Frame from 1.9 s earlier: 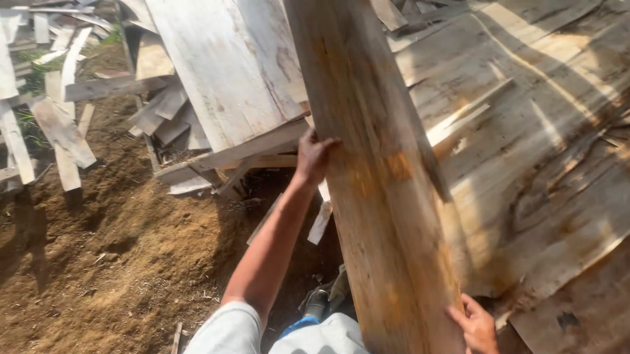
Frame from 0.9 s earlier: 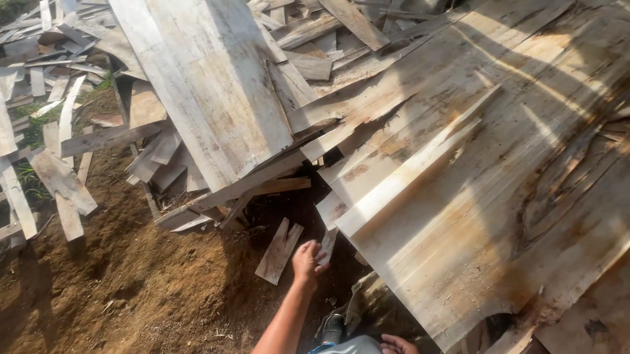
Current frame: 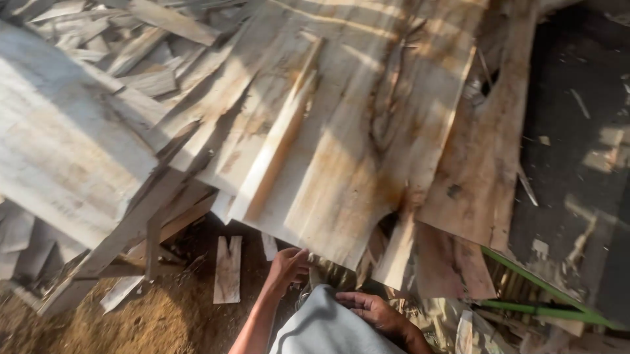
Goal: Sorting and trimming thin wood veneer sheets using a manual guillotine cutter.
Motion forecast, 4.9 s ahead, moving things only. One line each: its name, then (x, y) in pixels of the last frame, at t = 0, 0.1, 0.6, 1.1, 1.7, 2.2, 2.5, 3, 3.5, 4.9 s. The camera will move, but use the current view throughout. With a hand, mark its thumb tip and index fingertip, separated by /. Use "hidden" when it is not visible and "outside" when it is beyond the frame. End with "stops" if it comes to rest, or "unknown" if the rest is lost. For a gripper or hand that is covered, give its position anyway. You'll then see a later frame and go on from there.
narrow veneer strip with forked end: (431, 98) (431, 98) (431, 98) (415, 121) (419, 112) (445, 136) (482, 186) (480, 171) (482, 174) outside
wide veneer sheet with curled edge: (340, 128) (340, 128) (340, 128) (321, 119) (324, 115) (340, 126) (376, 158) (385, 163) (376, 166) (421, 179)
left hand: (305, 250)/(308, 257) (304, 250)/(304, 256) (258, 215)/(237, 199) (311, 273)/(314, 221) (308, 253)/(315, 219) (330, 292)/(341, 247) (351, 329)/(370, 279) (402, 219)/(408, 199) (411, 201)/(402, 177) (629, 344)/(575, 296)
right hand: (350, 308)/(338, 294) (355, 307)/(345, 292) (394, 267)/(405, 255) (397, 236)/(404, 228) (408, 218)/(410, 217) (436, 228)/(439, 228) (461, 282)/(465, 282) (470, 242)/(466, 243) (452, 236)/(465, 242) (625, 287)/(611, 278)

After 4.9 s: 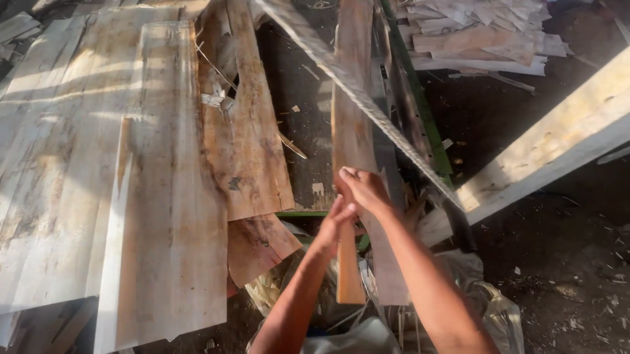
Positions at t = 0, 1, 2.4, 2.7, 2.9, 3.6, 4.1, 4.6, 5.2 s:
narrow veneer strip with forked end: (354, 123) (364, 156) (362, 152) (364, 149) (365, 148) (363, 148) (368, 147) stops
green guillotine blade lever with metal handle: (421, 113) (404, 127) (408, 124) (408, 128) (406, 129) (402, 140) (405, 146) (404, 154) (403, 150)
left hand: (356, 209)/(343, 197) (363, 240)/(362, 230) (364, 231)/(363, 227) (365, 219)/(364, 210) (364, 213)/(363, 206) (364, 213)/(360, 206) (369, 194)/(368, 190) (371, 196)/(369, 189) (379, 163)/(375, 173)
right hand: (344, 173)/(347, 171) (433, 243)/(434, 222) (435, 239)/(441, 217) (434, 241)/(441, 218) (434, 243)/(441, 219) (427, 255)/(439, 231) (429, 264)/(441, 247) (424, 260)/(433, 243) (421, 264)/(431, 240)

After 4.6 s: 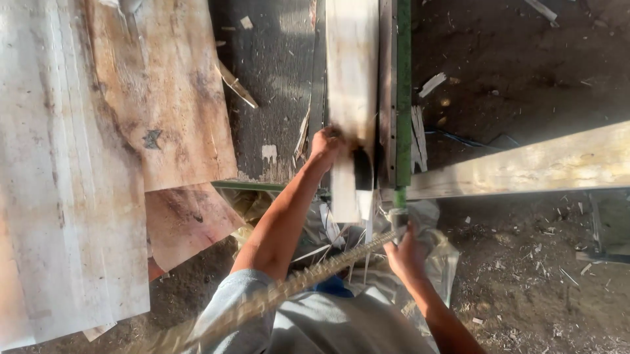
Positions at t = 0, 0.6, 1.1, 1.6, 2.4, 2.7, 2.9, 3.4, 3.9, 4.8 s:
narrow veneer strip with forked end: (351, 74) (356, 73) (349, 73) (348, 73) (339, 76) (306, 83) (297, 82) (294, 82) (286, 77) (307, 78)
green guillotine blade lever with metal handle: (398, 98) (418, 102) (430, 104) (426, 97) (431, 96) (484, 116) (527, 51) stops
left hand: (344, 140)/(343, 130) (361, 103)/(355, 110) (339, 125)/(330, 115) (334, 122)/(329, 114) (329, 122)/(324, 114) (319, 136)/(312, 126) (317, 157)/(287, 136) (360, 166)/(345, 136) (351, 161)/(336, 131) (297, 119)/(277, 115)
right hand: (388, 235)/(403, 216) (382, 241)/(401, 214) (397, 241)/(408, 218) (391, 247)/(409, 217) (390, 245)/(407, 224) (416, 242)/(408, 220) (402, 234)/(397, 224) (388, 198)/(385, 197) (405, 271)/(408, 266) unknown

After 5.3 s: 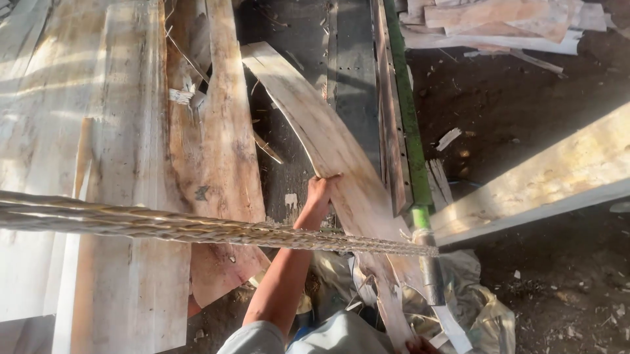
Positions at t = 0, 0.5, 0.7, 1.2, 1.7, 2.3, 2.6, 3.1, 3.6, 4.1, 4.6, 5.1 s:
narrow veneer strip with forked end: (340, 162) (333, 167) (337, 174) (339, 187) (314, 171) (210, 200) (226, 184) (230, 174) (206, 176) (226, 154) (353, 133) (352, 155)
green guillotine blade lever with metal handle: (402, 108) (402, 108) (402, 108) (402, 108) (402, 108) (400, 173) (383, 156) (385, 142) (385, 142) (398, 124) stops
left hand: (340, 176)/(337, 175) (349, 205)/(348, 201) (358, 215)/(358, 212) (375, 268)/(378, 263) (350, 284)/(359, 279) (252, 221)/(243, 214) (277, 202)/(270, 196) (295, 184)/(289, 184) (287, 187)/(282, 186) (301, 227)/(302, 227) (334, 256)/(312, 233) (341, 273)/(339, 255)

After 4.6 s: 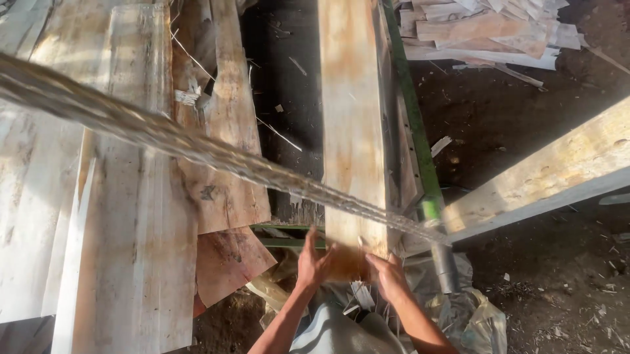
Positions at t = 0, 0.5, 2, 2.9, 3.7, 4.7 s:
narrow veneer strip with forked end: (352, 128) (349, 149) (349, 133) (351, 124) (346, 134) (330, 168)
green guillotine blade lever with metal handle: (408, 108) (408, 108) (381, 122) (381, 132) (381, 132) (272, 81)
left hand: (337, 244)/(315, 224) (342, 263)/(339, 247) (341, 218)/(342, 211) (349, 214)/(345, 201) (344, 221)/(340, 210) (312, 282)/(316, 276)
right hand: (368, 255)/(371, 247) (423, 249)/(409, 248) (407, 259)/(418, 253) (390, 273)/(403, 259) (406, 267)/(419, 259) (357, 295)/(357, 296)

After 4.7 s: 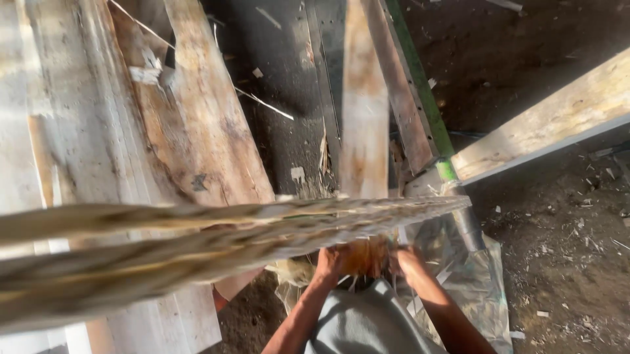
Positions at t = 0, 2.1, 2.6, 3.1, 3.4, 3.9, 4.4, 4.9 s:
narrow veneer strip with forked end: (364, 128) (171, 286) outside outside outside outside hidden hidden
wide veneer sheet with curled edge: (103, 167) (103, 167) (103, 167) (103, 167) (103, 167) (173, 195) (179, 193) (295, 157)
left hand: (348, 247)/(350, 241) (288, 256)/(283, 247) outside outside/(114, 345) (166, 327)/(170, 335) (147, 350)/(121, 329) (166, 348)/(181, 331) (293, 271)/(301, 260)

